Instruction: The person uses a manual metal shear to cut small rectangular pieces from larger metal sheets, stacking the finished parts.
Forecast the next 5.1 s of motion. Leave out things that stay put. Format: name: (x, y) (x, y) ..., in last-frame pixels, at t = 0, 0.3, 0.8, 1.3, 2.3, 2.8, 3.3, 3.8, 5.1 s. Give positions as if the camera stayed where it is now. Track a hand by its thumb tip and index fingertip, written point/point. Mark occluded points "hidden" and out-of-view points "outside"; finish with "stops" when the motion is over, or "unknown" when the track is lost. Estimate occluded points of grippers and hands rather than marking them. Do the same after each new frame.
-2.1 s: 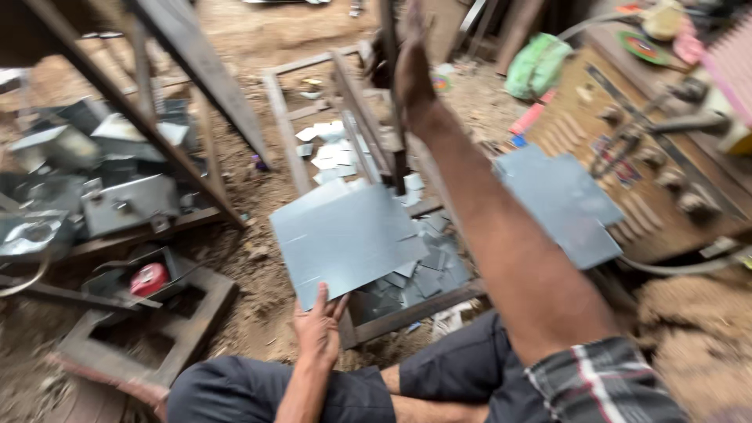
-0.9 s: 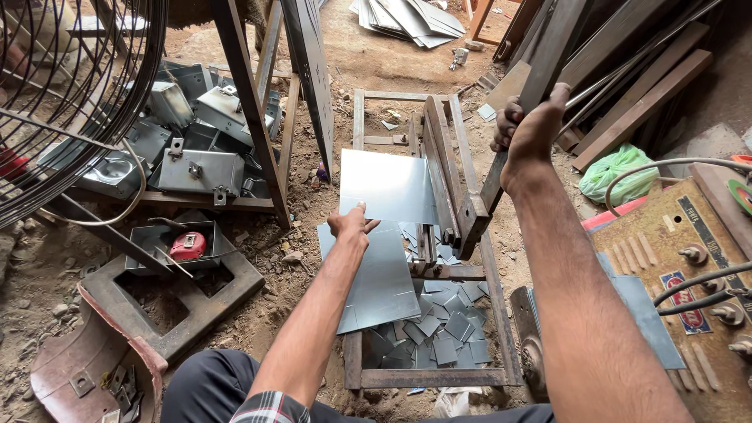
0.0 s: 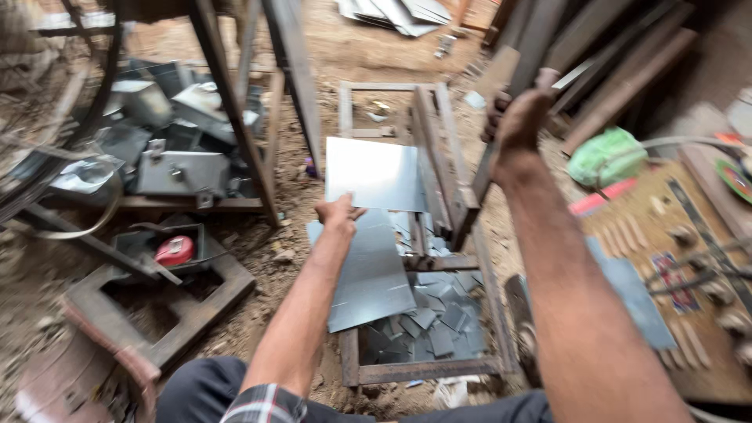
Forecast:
notched galvanized metal sheet: (374, 175) (376, 177) (377, 173) (386, 178) (382, 177) (383, 176) (382, 176) (380, 180) (387, 247)
long steel shear lever: (519, 88) (515, 107) (517, 107) (534, 91) (536, 88) (538, 92) (537, 92) (554, 79) (507, 127)
left hand: (346, 197)/(330, 196) (351, 196)/(346, 192) (351, 199)/(340, 192) (357, 197)/(350, 193) (356, 195)/(350, 190) (355, 195)/(344, 190) (354, 195)/(343, 189) (352, 201)/(343, 192) (349, 257)/(337, 237)
right hand: (548, 67)/(509, 102) (556, 81)/(509, 104) (562, 78)/(514, 107) (568, 79)/(523, 105) (570, 74)/(527, 108) (575, 73)/(529, 111) (574, 74)/(527, 112) (610, 37)/(554, 85) (574, 13)/(530, 36)

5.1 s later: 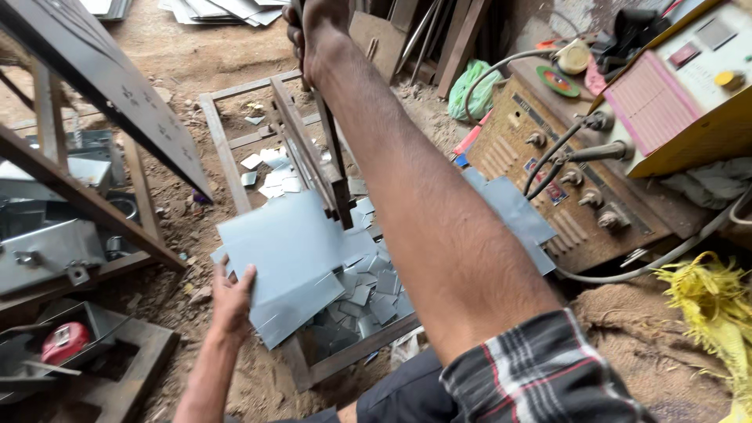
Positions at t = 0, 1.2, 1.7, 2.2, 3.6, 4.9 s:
notched galvanized metal sheet: (286, 244) (296, 247) (312, 245) (333, 239) (312, 192) (309, 187)
long steel shear lever: (320, 100) (327, 80) (318, 72) (314, 56) (301, 48) (410, 276)
left hand: (250, 270)/(235, 256) (277, 295)/(251, 290) (274, 292)/(282, 284) (306, 259)/(308, 260) (300, 206)/(297, 208) (304, 206)/(292, 214)
right hand: outside/(293, 16) (343, 10)/(305, 64) (323, 11)/(317, 67) (330, 11)/(322, 69) (316, 11)/(312, 68) (448, 269)/(435, 292)

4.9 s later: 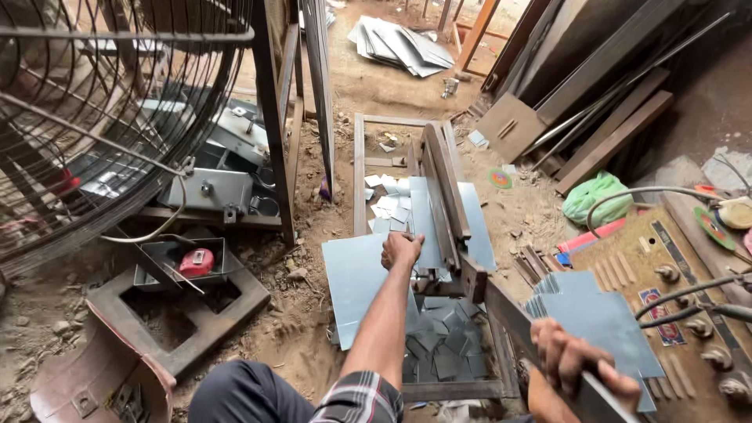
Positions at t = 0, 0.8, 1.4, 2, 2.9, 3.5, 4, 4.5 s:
notched galvanized metal sheet: (435, 226) (433, 232) (420, 267) (431, 273) (454, 318) (461, 328) (452, 325) (436, 329)
long steel shear lever: (558, 358) (608, 358) (551, 131) (546, 138) (533, 156) (527, 166) (526, 165) (522, 162)
left hand: (423, 240)/(408, 241) (417, 242)/(408, 244) (389, 260)/(386, 255) (406, 284)/(392, 260) (439, 301)/(410, 299) (442, 315)/(434, 314) (430, 312)/(423, 312) (417, 290)/(409, 289)
right hand: (613, 372)/(577, 386) (630, 325)/(594, 351) (581, 107)/(559, 119) (575, 109)/(563, 117) (583, 103)/(551, 126) (587, 94)/(546, 132) (593, 96)/(548, 123) (588, 94)/(543, 114)

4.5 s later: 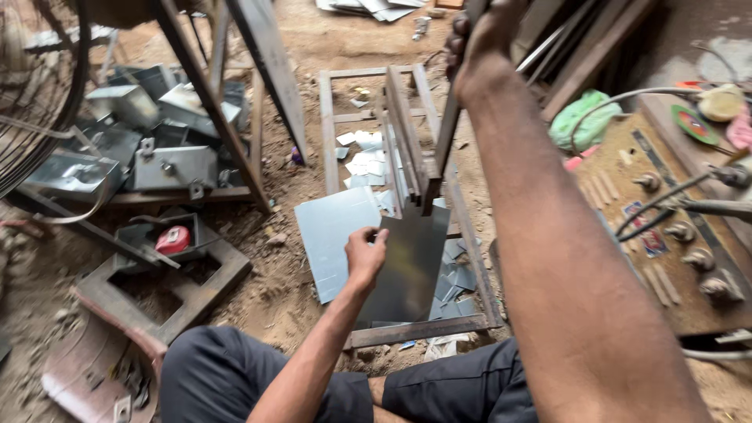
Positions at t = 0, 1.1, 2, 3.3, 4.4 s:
notched galvanized metal sheet: (407, 266) (395, 252) (424, 227) (423, 220) (425, 171)
long steel shear lever: (458, 76) (448, 102) (447, 105) (449, 96) (485, 30)
left hand: (383, 231)/(377, 232) (356, 224)/(358, 227) (405, 234)/(398, 195) (383, 187)/(380, 187) (385, 177)/(378, 176)

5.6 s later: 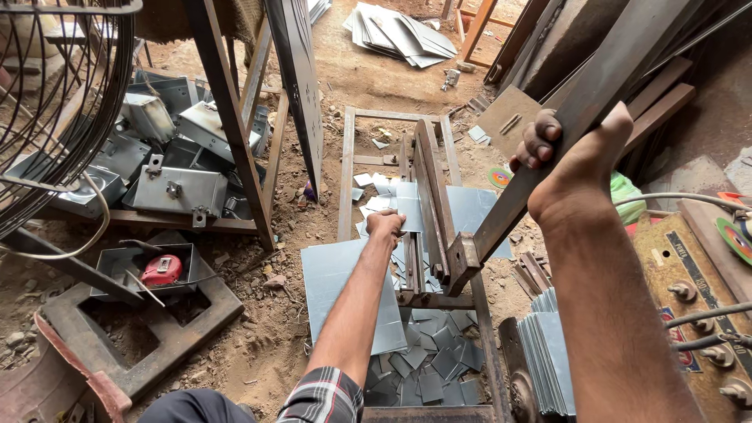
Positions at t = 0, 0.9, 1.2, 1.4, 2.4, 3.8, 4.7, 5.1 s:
notched galvanized metal sheet: (452, 219) (459, 224) (455, 219) (449, 216) (385, 330) (388, 382) (410, 420) (437, 418)
long steel shear lever: (576, 118) (548, 360) (504, 381) (531, 350) (519, 212) stops
left hand: (405, 217)/(398, 213) (413, 216)/(391, 215) (416, 219)/(406, 220) (404, 216)/(397, 217) (309, 315)/(313, 324) (347, 417)/(350, 422) outside outside
right hand: (612, 94)/(570, 133) (598, 119)/(561, 149) (582, 251)/(531, 287) (620, 301)/(558, 342) outside/(532, 393) outside/(505, 385) (493, 413)/(496, 418) (495, 409)/outside

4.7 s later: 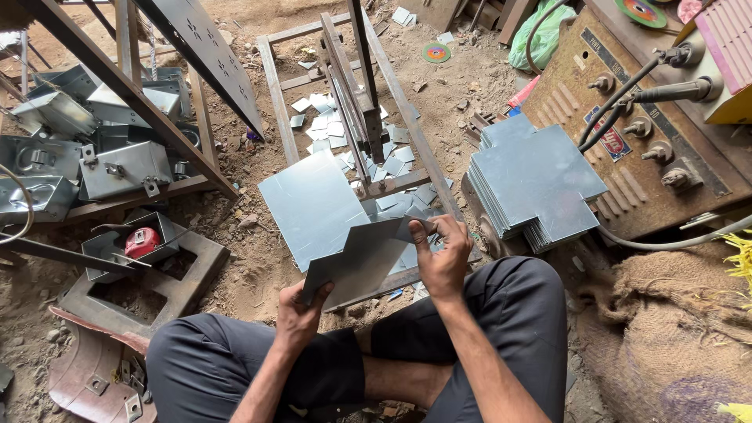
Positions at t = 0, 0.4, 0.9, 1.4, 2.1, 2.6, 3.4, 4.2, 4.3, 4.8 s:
notched galvanized metal sheet: (358, 261) (375, 249) (372, 249) (353, 257) (353, 248) (394, 251) (357, 258) (357, 258) (354, 260) (349, 258)
left hand: (332, 287)/(335, 284) (332, 286)/(337, 267) (328, 285)/(329, 267) (312, 276)/(314, 270) (311, 232)/(302, 250) (371, 270)/(364, 267) (326, 250)/(311, 278) (330, 282)/(328, 276) (327, 280)/(325, 272) (317, 278)/(319, 278)
right hand: (409, 225)/(423, 234) (417, 226)/(423, 251) (407, 233)/(411, 229) (405, 239)/(402, 232) (419, 233)/(414, 234) (441, 219)/(438, 230) (427, 224)/(422, 228) (408, 235)/(418, 235) (403, 237)/(417, 232) (397, 242)/(400, 232)

